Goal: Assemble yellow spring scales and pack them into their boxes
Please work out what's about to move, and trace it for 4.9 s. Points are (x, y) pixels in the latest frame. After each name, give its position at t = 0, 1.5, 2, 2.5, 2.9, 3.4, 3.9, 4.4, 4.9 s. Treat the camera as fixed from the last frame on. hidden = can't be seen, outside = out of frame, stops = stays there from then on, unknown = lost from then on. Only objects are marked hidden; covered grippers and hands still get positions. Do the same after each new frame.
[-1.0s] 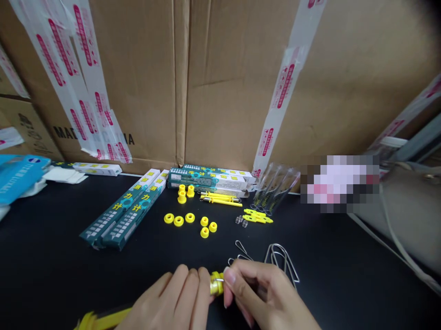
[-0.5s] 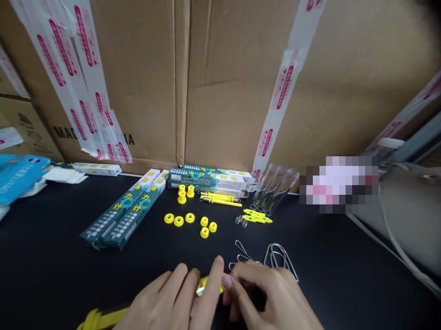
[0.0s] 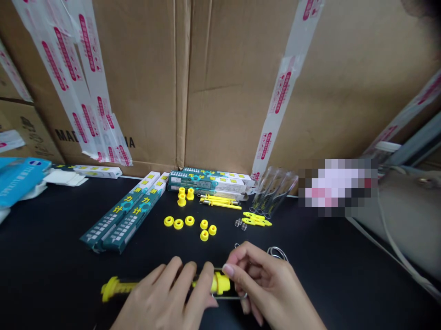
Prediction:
yellow spring scale: (167, 287) hidden hidden (158, 304) (170, 293) (168, 294) (176, 286) (176, 288) (179, 288)

